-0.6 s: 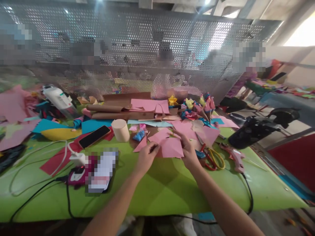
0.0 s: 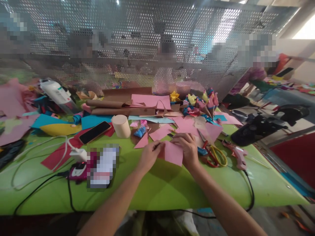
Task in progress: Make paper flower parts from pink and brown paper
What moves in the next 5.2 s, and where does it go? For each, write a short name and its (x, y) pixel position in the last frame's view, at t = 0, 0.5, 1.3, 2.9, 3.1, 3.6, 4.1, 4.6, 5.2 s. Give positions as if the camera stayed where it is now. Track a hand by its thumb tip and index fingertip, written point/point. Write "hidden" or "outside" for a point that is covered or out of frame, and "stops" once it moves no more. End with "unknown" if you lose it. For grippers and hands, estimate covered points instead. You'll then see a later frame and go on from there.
folded pink paper piece: (173, 153) (169, 148) (168, 144) (172, 144) (172, 143) (173, 145) (168, 141) (166, 139) (166, 142)
left hand: (164, 143)/(167, 145) (160, 140)/(165, 140) (156, 138)/(160, 136) (160, 143)/(165, 138) (161, 144)/(165, 138) (162, 144)/(167, 139) (159, 142)/(162, 137) (161, 142)/(164, 137) (160, 147)/(167, 139)
right hand: (173, 141)/(168, 142) (172, 146)/(163, 138) (177, 141)/(175, 134) (170, 142)/(169, 143) (170, 143)/(168, 143) (170, 142)/(169, 143) (170, 140)/(175, 130) (167, 143)/(163, 140) (167, 143)/(164, 144)

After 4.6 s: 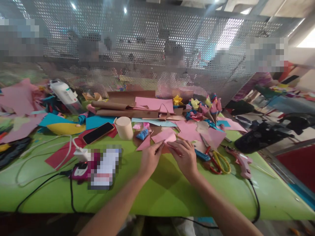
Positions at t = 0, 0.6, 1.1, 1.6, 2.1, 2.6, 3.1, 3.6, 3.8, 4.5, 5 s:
folded pink paper piece: (169, 142) (169, 145) (168, 150) (167, 152) (159, 145) (163, 149) (162, 150) (164, 154) (164, 153) (167, 155) (163, 151)
left hand: (163, 145)/(167, 141) (162, 150)/(169, 143) (163, 149)/(171, 145) (166, 146)/(169, 145) (153, 136)/(153, 137) (158, 139)/(157, 141) (159, 139)/(158, 141) (161, 142)/(162, 145) (161, 142)/(162, 145) (166, 144)/(164, 147) (161, 141)/(158, 145)
right hand: (169, 147)/(166, 143) (169, 147)/(166, 147) (169, 147)/(166, 149) (169, 148)/(165, 149) (177, 141)/(175, 141) (171, 146)/(174, 144) (176, 145)/(176, 144) (170, 147)/(171, 146) (169, 147)/(171, 149) (168, 147)/(168, 152) (167, 148)/(169, 152)

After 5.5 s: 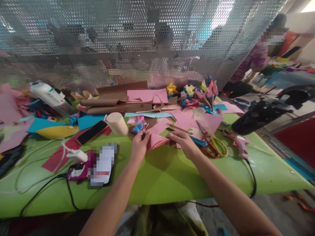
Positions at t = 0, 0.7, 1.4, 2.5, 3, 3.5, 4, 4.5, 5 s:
left hand: (151, 132)/(149, 135) (152, 134)/(152, 137) (159, 139)/(158, 136) (158, 137)/(158, 135) (161, 139)/(160, 137) (159, 137)/(157, 139) (159, 137)/(158, 139) (159, 138)/(160, 137) (160, 140)/(162, 139)
right hand: (167, 135)/(167, 141) (162, 142)/(163, 142) (165, 138)/(169, 140) (166, 139)/(166, 137) (158, 142)/(156, 143) unknown

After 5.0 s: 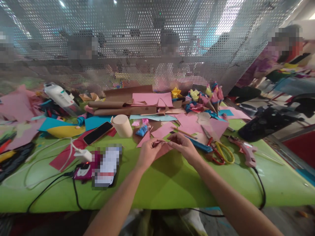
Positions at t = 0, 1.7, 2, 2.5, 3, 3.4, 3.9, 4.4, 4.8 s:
folded pink paper piece: (162, 149) (161, 145) (160, 146) (159, 145) (162, 142) (165, 140) (166, 146) (168, 151) (167, 154)
left hand: (165, 143)/(166, 142) (164, 142)/(161, 142) (158, 137)/(159, 142) (157, 137)/(158, 139) (157, 137)/(158, 138) (161, 142)/(161, 145) (162, 142)/(165, 144) (165, 144)/(167, 146) (165, 145)/(168, 149)

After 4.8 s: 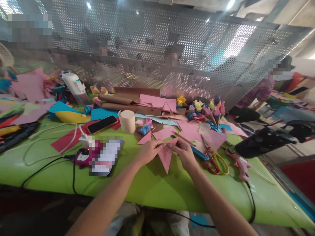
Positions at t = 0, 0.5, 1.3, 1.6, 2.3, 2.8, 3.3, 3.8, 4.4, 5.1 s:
folded pink paper piece: (166, 154) (167, 155) (172, 151) (171, 149) (167, 141) (169, 140) (169, 145) (171, 147) (168, 142) (166, 141)
left hand: (166, 145)/(167, 150) (167, 146)/(168, 151) (164, 143)/(164, 150) (162, 139)/(163, 144) (162, 139)/(162, 147) (161, 139)/(161, 145) (160, 140)/(161, 144) (161, 137)/(162, 147) (160, 138)/(161, 142) (166, 143)/(164, 148)
right hand: (168, 144)/(168, 144) (169, 143)/(171, 145) (174, 139)/(175, 143) (176, 139)/(177, 142) (170, 143)/(170, 144) (173, 142)/(173, 139) (173, 143)/(174, 141) (174, 144)/(173, 142) (175, 143)/(170, 139) (169, 145)/(170, 146)

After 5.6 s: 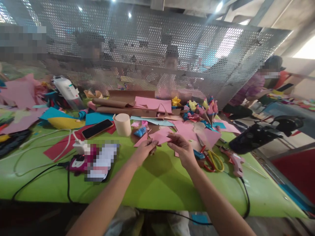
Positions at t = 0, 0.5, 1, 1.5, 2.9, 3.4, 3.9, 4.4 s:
folded pink paper piece: (161, 137) (161, 136) (162, 137) (162, 137) (164, 145) (165, 144) (165, 143) (164, 138)
left hand: (159, 140)/(159, 147) (159, 140)/(158, 146) (161, 143)/(159, 150) (161, 143)/(158, 150) (163, 147)/(160, 152) (161, 146)/(163, 146) (162, 145)/(164, 145) (157, 140)/(158, 141)
right hand: (168, 144)/(169, 137) (172, 139)/(169, 135) (171, 139)/(170, 142) (170, 141)/(171, 136) (168, 145)/(168, 136) (164, 144)/(168, 150) (169, 140)/(167, 143) (175, 137)/(173, 138)

